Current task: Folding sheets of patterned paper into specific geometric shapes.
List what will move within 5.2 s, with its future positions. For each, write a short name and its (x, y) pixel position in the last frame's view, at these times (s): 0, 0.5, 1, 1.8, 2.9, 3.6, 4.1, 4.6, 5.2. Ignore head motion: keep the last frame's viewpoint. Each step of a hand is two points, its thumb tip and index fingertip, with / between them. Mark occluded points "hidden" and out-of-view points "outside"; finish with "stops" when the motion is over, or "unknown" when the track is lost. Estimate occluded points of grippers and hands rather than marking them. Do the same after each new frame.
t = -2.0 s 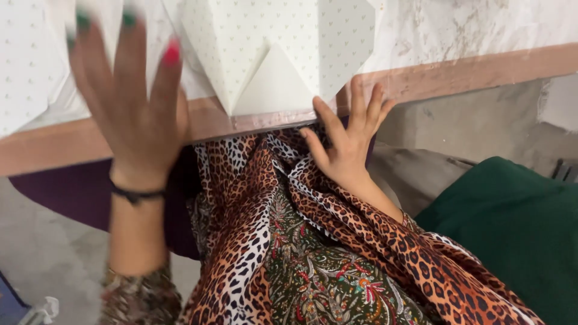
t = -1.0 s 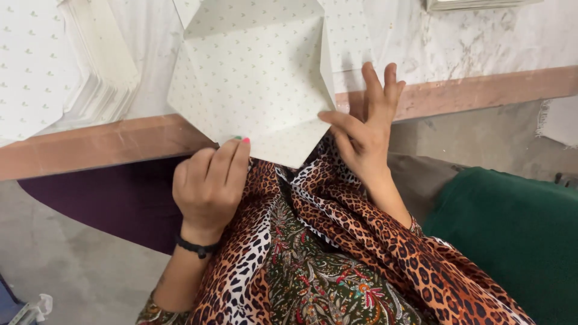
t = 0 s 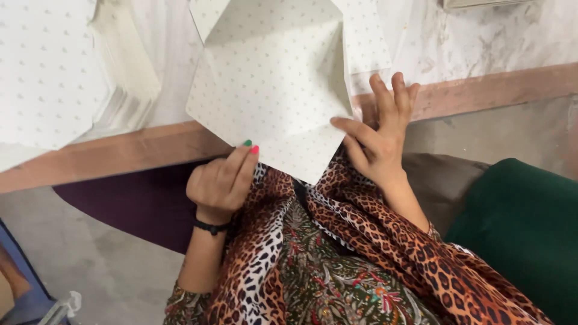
white patterned paper envelope sheet with folded flaps: (274, 79) (273, 82) (277, 75) (270, 75) (258, 76) (267, 70) (270, 66) (270, 72) (276, 74)
left hand: (244, 152)/(250, 144) (244, 154)/(249, 145) (233, 143)/(240, 133) (286, 172)/(288, 151) (247, 149)/(236, 147) (250, 133)/(234, 142) (250, 133)/(228, 123) (290, 160)/(282, 129) (279, 170)/(261, 153)
right hand: (344, 131)/(336, 121) (344, 136)/(339, 124) (334, 128)/(337, 122) (327, 122)/(339, 116) (316, 132)/(321, 124) (310, 118)/(333, 108) (309, 115)/(335, 113) (308, 117)/(333, 109) (318, 126)/(335, 115)

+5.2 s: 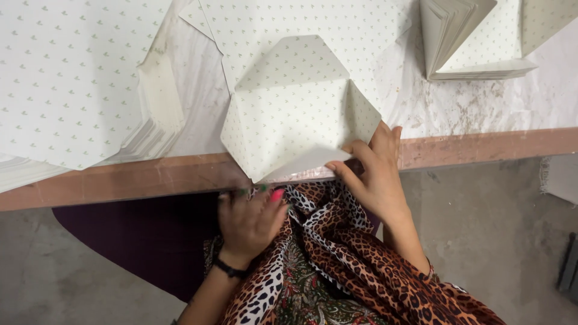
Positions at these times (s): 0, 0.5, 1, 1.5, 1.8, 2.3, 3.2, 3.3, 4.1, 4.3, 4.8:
white patterned paper envelope sheet with folded flaps: (296, 120) (309, 124) (305, 134) (309, 140) (311, 137) (317, 133) (324, 152) (321, 151) (332, 125) (309, 135) (299, 139)
left hand: (290, 204)/(279, 187) (281, 191)/(284, 188) (275, 187)/(278, 185) (278, 195)/(273, 196) (282, 194)/(271, 195) (273, 197)/(260, 200) (285, 207)/(282, 201) (285, 206)/(281, 201) (236, 224)/(224, 202) (227, 186)/(177, 132) (282, 76)/(278, 82)
right hand: (330, 166)/(345, 157) (382, 160)/(367, 161) (366, 169)/(347, 169) (361, 178)/(349, 172) (357, 179)/(351, 170) (354, 172)/(355, 168) (383, 204)/(402, 187) (363, 209)/(372, 190) (369, 169)/(371, 128) (375, 126)/(365, 82) (349, 95)/(330, 81)

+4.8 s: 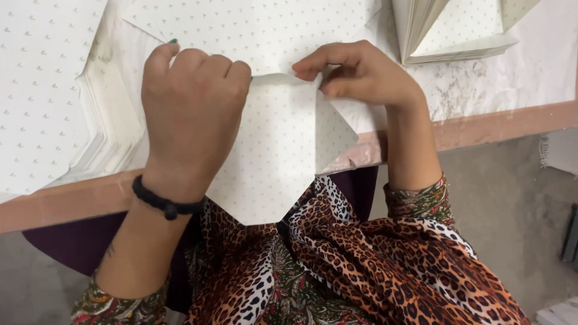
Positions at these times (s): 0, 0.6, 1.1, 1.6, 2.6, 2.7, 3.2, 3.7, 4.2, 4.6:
white patterned paper envelope sheet with folded flaps: (266, 140) (252, 137) (251, 140) (252, 141) (254, 146) (254, 146) (254, 141) stops
left hand: (236, 74)/(233, 80) (291, 149)/(297, 112) (292, 143)/(299, 108) (289, 138)/(299, 105) (299, 140)/(299, 101) (298, 139)/(300, 101) (279, 146)/(287, 118) (276, 163)/(262, 110) (278, 160)/(261, 109) (279, 160)/(259, 117)
right hand: (317, 86)/(296, 72) (297, 83)/(290, 72) (295, 82)/(292, 76) (298, 84)/(296, 82) (302, 101)/(294, 90) (304, 99)/(295, 89) (324, 86)/(298, 84) (294, 82)/(253, 69) (293, 88)/(252, 84) (293, 93)/(254, 84)

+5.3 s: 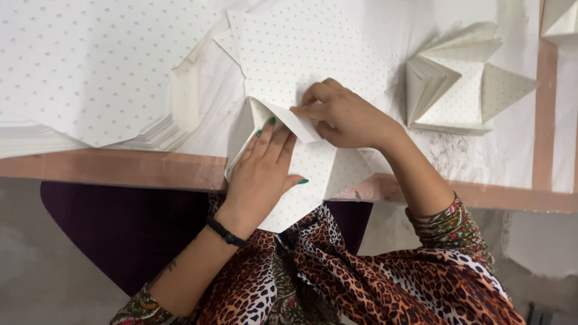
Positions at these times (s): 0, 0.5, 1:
left hand: (303, 182)/(289, 134) (301, 181)/(286, 148) (302, 181)/(286, 149)
right hand: (322, 124)/(293, 109) (301, 121)/(278, 95) (304, 130)/(266, 100)

